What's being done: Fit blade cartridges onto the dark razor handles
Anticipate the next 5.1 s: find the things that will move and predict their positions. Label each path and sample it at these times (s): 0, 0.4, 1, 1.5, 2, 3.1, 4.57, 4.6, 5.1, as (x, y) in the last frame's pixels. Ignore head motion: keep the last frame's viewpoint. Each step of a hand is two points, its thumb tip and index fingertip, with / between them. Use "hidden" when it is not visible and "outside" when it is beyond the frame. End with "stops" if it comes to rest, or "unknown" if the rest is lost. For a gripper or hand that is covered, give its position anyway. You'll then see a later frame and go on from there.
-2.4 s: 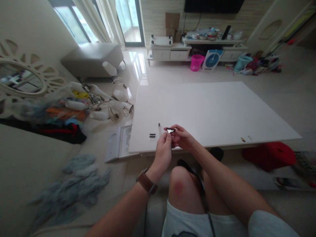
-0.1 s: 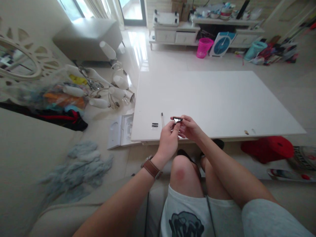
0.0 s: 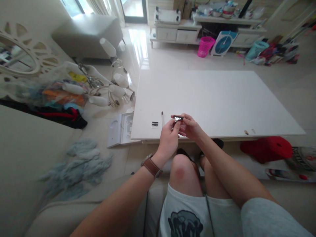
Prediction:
dark and silver razor handle: (174, 126) (176, 125) (174, 134) (174, 135) (180, 124) (182, 119) (179, 121) stops
blade cartridge with green strip: (178, 117) (180, 117) (175, 119) (173, 121) (184, 110) (183, 106) (176, 114) stops
left hand: (182, 120)/(183, 126) (182, 121)/(184, 126) (175, 121)/(177, 125) (176, 123)/(179, 126) (183, 130)/(183, 126) (177, 127)/(170, 119) (157, 120)/(169, 116) stops
right hand: (182, 119)/(181, 121) (183, 118)/(180, 112) (184, 117)/(182, 114) (175, 126)/(169, 123) (184, 114)/(183, 115) (179, 115)/(176, 113) (177, 115)/(174, 115) stops

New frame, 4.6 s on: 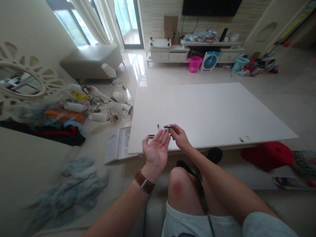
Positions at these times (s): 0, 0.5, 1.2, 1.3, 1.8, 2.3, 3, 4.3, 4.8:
blade cartridge with green strip: (168, 127) (168, 128) (168, 127) (169, 128) (168, 129) (167, 129) (166, 133) (163, 136) (163, 137)
left hand: (150, 134)/(162, 130) (150, 134)/(162, 129) (150, 134)/(161, 129) (150, 134)/(161, 129) (151, 135)/(162, 130) (152, 135)/(161, 129) (156, 135)/(160, 131) (159, 135)/(160, 133) (161, 136)/(161, 133)
right hand: (169, 129)/(167, 128) (169, 129)/(166, 128) (170, 129)/(168, 126) (170, 129)/(168, 126) (168, 130)/(166, 128) (168, 130)/(166, 128) (169, 132)/(165, 129) (168, 135)/(162, 131) (167, 135)/(162, 130)

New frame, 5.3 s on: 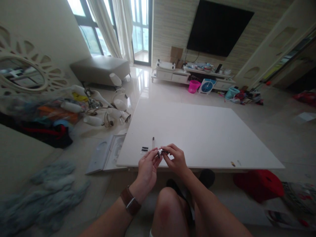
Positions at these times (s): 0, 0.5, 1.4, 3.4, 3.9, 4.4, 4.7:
dark and silver razor handle: (165, 153) (164, 153) (165, 158) (200, 136) (199, 143) (193, 140) (180, 135)
blade cartridge with green strip: (159, 153) (158, 153) (157, 154) (187, 131) (190, 145) (186, 143) (186, 143)
right hand: (163, 153)/(160, 149) (163, 152)/(158, 147) (158, 161)/(157, 153) (190, 131)/(191, 132) (192, 145)/(194, 145) (188, 141)/(190, 141) (177, 134)/(176, 136)

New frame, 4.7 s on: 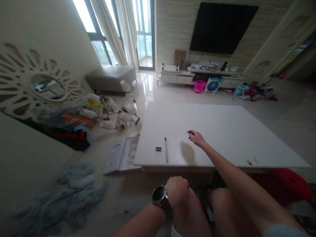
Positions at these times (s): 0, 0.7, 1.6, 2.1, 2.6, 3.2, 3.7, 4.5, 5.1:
dark and silver razor handle: (192, 134) (160, 148) (158, 147) (157, 147) (172, 144) (183, 150) (188, 156) (183, 150) (182, 156)
dark blade cartridge: (158, 150) (158, 150) (157, 150) (156, 150) (170, 136) (182, 143) (191, 139) (191, 139) (187, 137)
right hand: (189, 133)/(187, 135) (159, 151)/(159, 151) (156, 151)/(159, 149) (156, 150)/(157, 149) (168, 137)/(171, 138) (183, 145)/(183, 146) (191, 139)/(192, 140) (190, 139)/(192, 141) (187, 140)/(188, 139)

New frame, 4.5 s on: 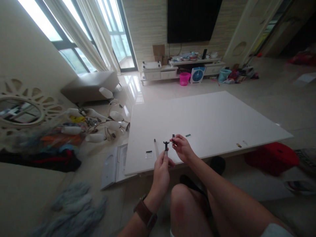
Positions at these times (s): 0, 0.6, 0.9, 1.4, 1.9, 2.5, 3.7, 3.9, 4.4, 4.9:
dark and silver razor handle: (166, 152) (166, 159) (166, 165) (165, 163) (163, 159) (167, 163) (165, 158) stops
dark blade cartridge: (173, 138) (170, 137) (169, 139) (164, 144) (167, 141) (163, 146) stops
left hand: (169, 152)/(171, 151) (166, 151)/(169, 150) (166, 152)/(168, 154) (165, 150)/(167, 154) (167, 151)/(168, 154) (166, 150)/(170, 154) (166, 150)/(170, 158) stops
right hand: (172, 139)/(176, 139) (169, 140)/(171, 138) (169, 141)/(170, 139) (166, 146)/(167, 145) (168, 143)/(169, 138) (167, 146)/(166, 145) (168, 146)/(168, 147) (169, 146)/(169, 148) (169, 146)/(171, 150) (169, 147)/(171, 150)

